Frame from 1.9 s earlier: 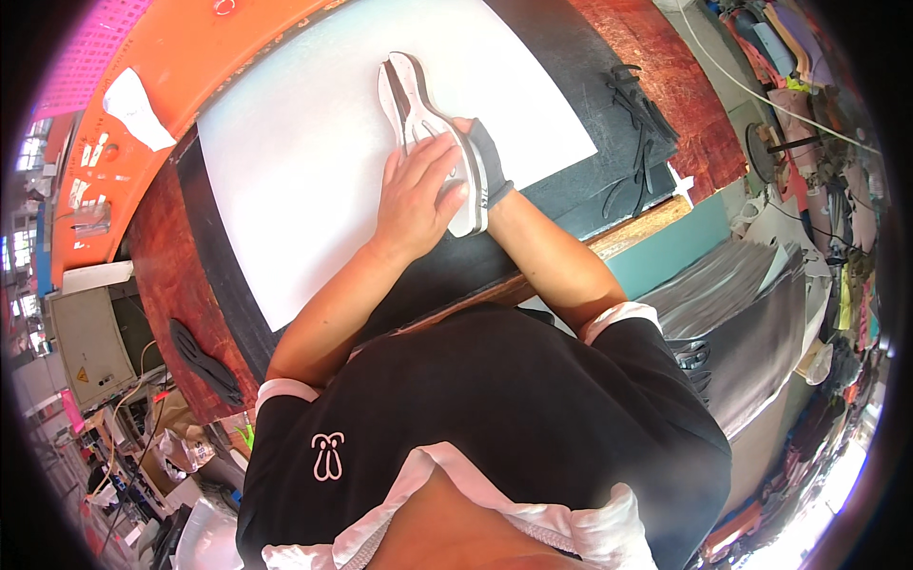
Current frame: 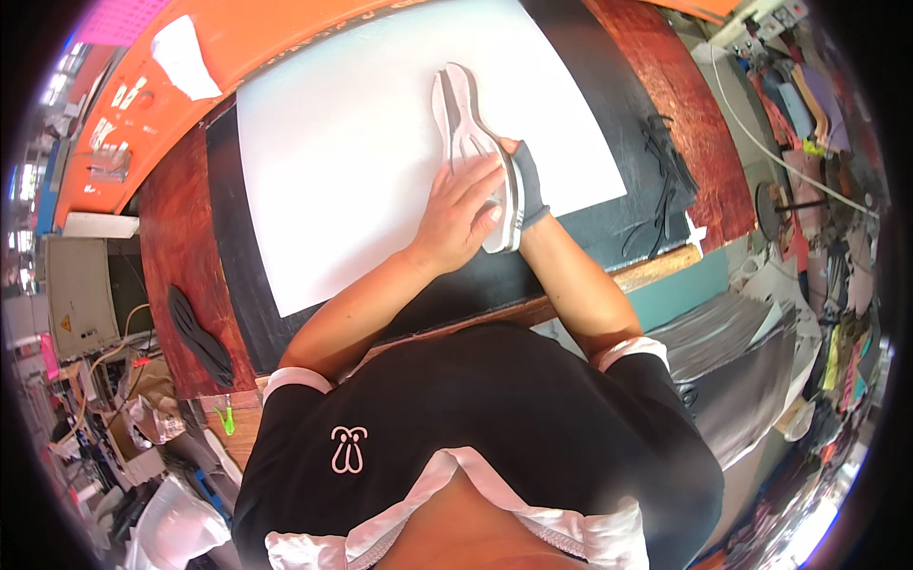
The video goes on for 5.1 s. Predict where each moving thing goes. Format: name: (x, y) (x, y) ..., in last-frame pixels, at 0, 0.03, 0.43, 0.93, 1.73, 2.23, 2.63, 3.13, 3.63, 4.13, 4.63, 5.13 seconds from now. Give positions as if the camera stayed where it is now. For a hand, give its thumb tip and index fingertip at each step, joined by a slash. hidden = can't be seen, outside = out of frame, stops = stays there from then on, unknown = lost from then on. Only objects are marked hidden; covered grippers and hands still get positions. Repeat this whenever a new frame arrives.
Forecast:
shoe-sole-shaped cutting die: (472, 150) (472, 149) (481, 163) (486, 164) (483, 157) stops
left hand: (493, 211)/(498, 173) (491, 207)/(496, 167) (473, 131)/(470, 98) (481, 134)/(479, 102) (440, 145)/(445, 118) (441, 195)/(458, 167) (441, 163)/(462, 135) (438, 169)/(462, 141) (429, 182)/(456, 152) (433, 192)/(457, 157) (445, 240)/(468, 204) (460, 255)/(488, 228)
right hand: (501, 133)/(462, 131) (501, 133)/(463, 132) (506, 140)/(463, 133) (517, 141)/(467, 137) (524, 139)/(470, 137) (525, 135)/(470, 121) (523, 141)/(470, 133) (520, 143)/(474, 135) (524, 143)/(474, 135) (510, 137)/(474, 131) (520, 139)/(470, 133) (524, 135)/(470, 129)

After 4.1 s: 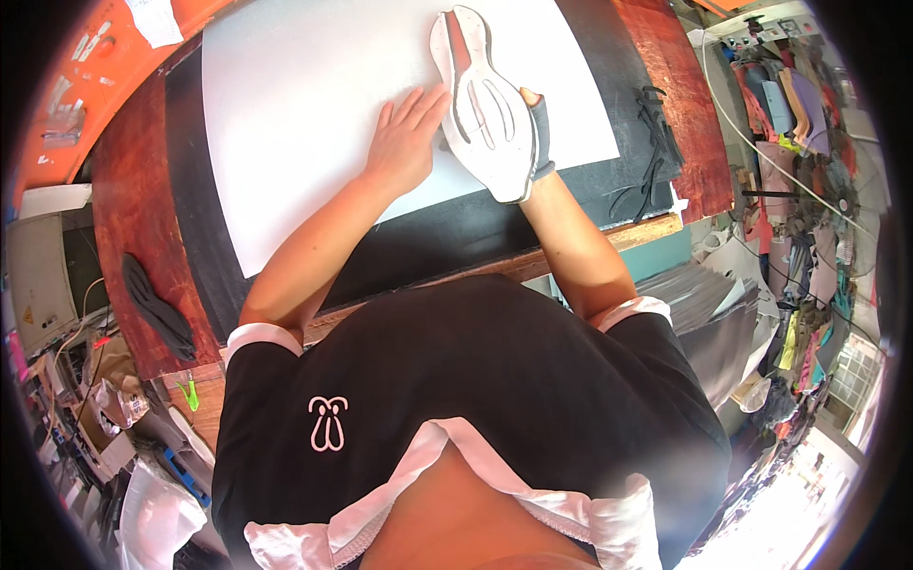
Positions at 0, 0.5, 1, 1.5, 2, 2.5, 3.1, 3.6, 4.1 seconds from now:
left hand: (418, 137)/(449, 103) (430, 189)/(459, 152) (449, 206)/(483, 178) (466, 214)/(497, 190) (496, 156)/(511, 119) (495, 160)/(507, 122) (478, 131)/(492, 104) (474, 127)/(483, 93) (434, 128)/(441, 99)
right hand: (513, 86)/(475, 76) (524, 89)/(470, 77) (528, 86)/(471, 74) (515, 88)/(470, 80) (506, 89)/(470, 82) (499, 86)/(468, 81) (495, 83)/(464, 81) (495, 82)/(459, 79) (521, 87)/(468, 78)

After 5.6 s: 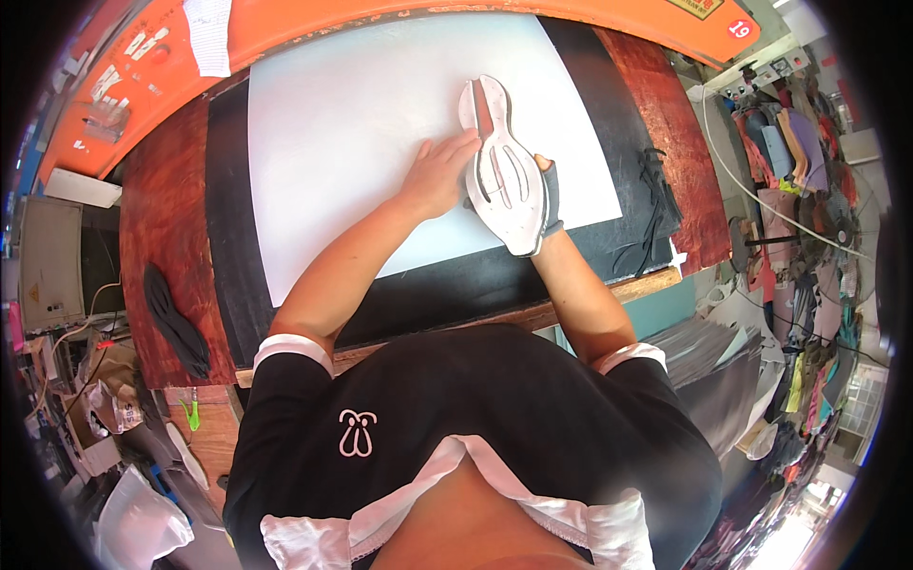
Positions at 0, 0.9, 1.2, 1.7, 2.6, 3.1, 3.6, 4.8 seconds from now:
shoe-sole-shaped cutting die: (504, 164) (470, 89) (466, 98) (469, 101) (464, 109) (405, 66) (398, 79) hidden
sliding press table with white cutting board: (425, 160) (425, 160) (425, 160) (425, 160) (425, 160) (425, 160) (425, 160) (409, 64)
left hand: (445, 175)/(476, 143) (428, 233)/(425, 205) (424, 232)/(422, 206) (410, 238)/(409, 215) (434, 84)/(475, 76) (373, 101)/(379, 68) (364, 109)/(368, 76) (353, 175)/(344, 183)
right hand: (534, 154)/(492, 145) (464, 104)/(483, 85) (460, 103)/(482, 86) (567, 234)/(576, 219) (530, 210)/(538, 193) (531, 208)/(538, 196) (532, 207)/(538, 195) (529, 131)/(534, 141)

